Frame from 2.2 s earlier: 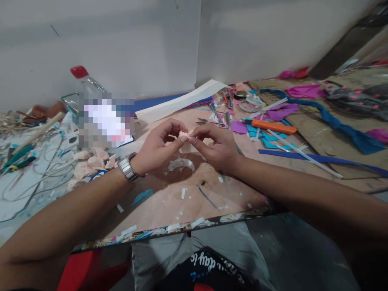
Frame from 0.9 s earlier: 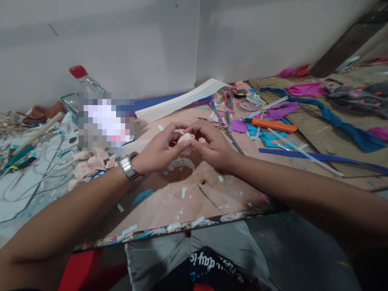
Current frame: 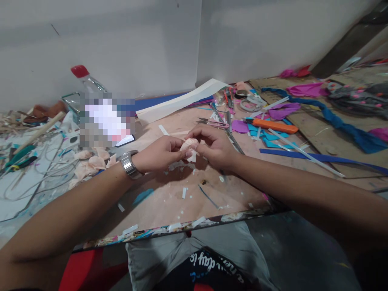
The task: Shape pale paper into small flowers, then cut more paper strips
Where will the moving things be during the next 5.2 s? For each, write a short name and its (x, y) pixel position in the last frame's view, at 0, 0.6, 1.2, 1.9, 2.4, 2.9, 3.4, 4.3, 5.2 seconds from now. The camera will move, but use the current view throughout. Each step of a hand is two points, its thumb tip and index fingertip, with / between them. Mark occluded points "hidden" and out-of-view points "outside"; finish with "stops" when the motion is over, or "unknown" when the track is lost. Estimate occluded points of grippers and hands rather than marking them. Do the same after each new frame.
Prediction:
pale peach paper flower: (189, 147) (187, 139) (187, 136) (190, 133) (193, 133) (192, 135) (191, 133) (192, 139) (185, 130)
left hand: (199, 155)/(191, 161) (196, 151)/(192, 153) (194, 146)/(184, 154) (193, 140)/(184, 149) (193, 138)/(188, 144) (194, 142)/(186, 146) (191, 138)/(186, 144) (197, 143)/(185, 153) (188, 135)/(186, 142)
right hand: (190, 145)/(187, 142) (188, 144)/(185, 133) (187, 140)/(186, 135) (190, 136)/(198, 143) (191, 136)/(198, 149) (191, 139)/(190, 148) (187, 140)/(194, 152) (194, 136)/(198, 152) (191, 144)/(187, 142)

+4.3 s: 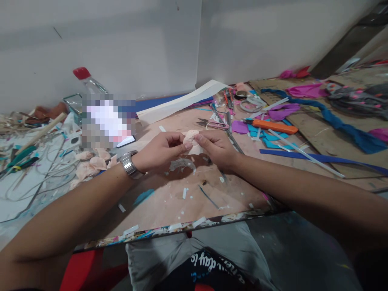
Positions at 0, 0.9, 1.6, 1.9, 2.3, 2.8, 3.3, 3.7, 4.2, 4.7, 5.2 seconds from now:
pale peach paper flower: (192, 140) (185, 131) (187, 132) (185, 130) (186, 130) (189, 140) (190, 138) (189, 137) stops
left hand: (197, 144)/(185, 153) (188, 136)/(186, 142) (192, 138)/(189, 145) (190, 136)/(186, 143) (190, 136)/(187, 142) (192, 139)/(191, 133) (192, 139)/(187, 132) (193, 138)/(187, 132) (191, 135)/(186, 130) stops
right hand: (194, 137)/(198, 152) (191, 145)/(187, 142) (189, 142)/(198, 137) (188, 143)/(191, 135) (191, 144)/(198, 133) (193, 141)/(198, 134) (194, 134)/(198, 132) (195, 136)/(199, 135) (194, 137)/(197, 136) (192, 136)/(200, 136) (191, 136)/(195, 136)

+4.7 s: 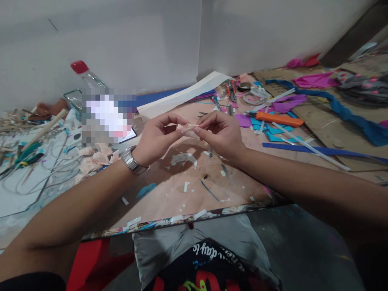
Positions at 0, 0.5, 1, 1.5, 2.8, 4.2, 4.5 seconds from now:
left hand: (191, 129)/(186, 125) (191, 130)/(187, 127) (192, 131)/(189, 128) (192, 132)/(188, 130) (197, 134)/(191, 132) (189, 130)/(189, 139) (191, 133)/(189, 142)
right hand: (193, 130)/(201, 129) (192, 130)/(196, 130) (186, 137)/(191, 147) (187, 136)/(189, 147) (192, 130)/(195, 141) (196, 133)/(196, 129) (193, 138)/(189, 136)

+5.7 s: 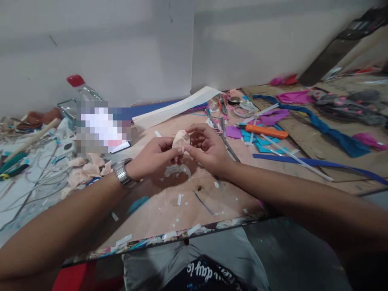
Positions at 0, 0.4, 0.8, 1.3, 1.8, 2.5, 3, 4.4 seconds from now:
pale peach paper flower: (181, 141) (178, 138) (178, 137) (178, 138) (179, 139) (181, 147) (184, 150) (185, 151)
left hand: (188, 149)/(184, 158) (184, 147)/(180, 154) (184, 145)/(177, 154) (185, 150)/(182, 156) (186, 147)/(181, 158) (188, 156)/(183, 161) (183, 152)/(178, 159) (187, 143)/(181, 143)
right hand: (183, 148)/(186, 132) (185, 150)/(185, 146) (184, 150)/(183, 148) (182, 150)/(181, 148) (182, 148)/(183, 149) (181, 157)/(180, 132) (182, 155)/(183, 148) (188, 144)/(184, 145)

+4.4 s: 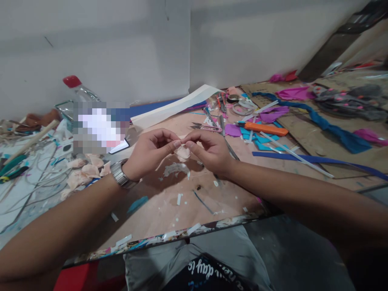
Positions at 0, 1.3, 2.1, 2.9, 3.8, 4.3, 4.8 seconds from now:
pale peach paper flower: (183, 150) (182, 150) (180, 156) (176, 145) (175, 148) (173, 145) (176, 142)
left hand: (185, 142)/(179, 142) (187, 146)/(181, 150) (190, 151)/(184, 155) (181, 142)/(180, 141) (180, 146)/(180, 146) (184, 150)/(183, 141) (186, 150)/(180, 143)
right hand: (186, 143)/(182, 144) (181, 146)/(181, 144) (182, 149)/(180, 148) (183, 148)/(179, 149) (178, 155)/(179, 154) (179, 149)/(180, 149) (182, 145)/(184, 144)

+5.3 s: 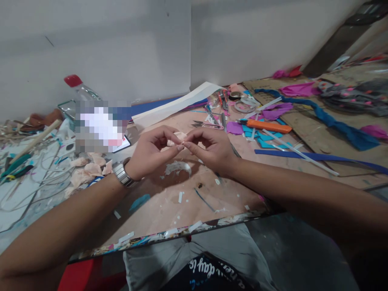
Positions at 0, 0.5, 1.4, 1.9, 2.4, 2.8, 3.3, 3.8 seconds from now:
pale peach paper flower: (178, 138) (180, 139) (177, 144) (175, 147) (174, 147) (176, 148) (174, 147) (173, 143)
left hand: (185, 147)/(179, 145) (186, 147)/(176, 145) (187, 154)/(176, 148) (187, 154)/(177, 145) (188, 149)/(182, 143) (187, 151)/(184, 140) (188, 153)/(188, 134) (187, 146)/(186, 135)

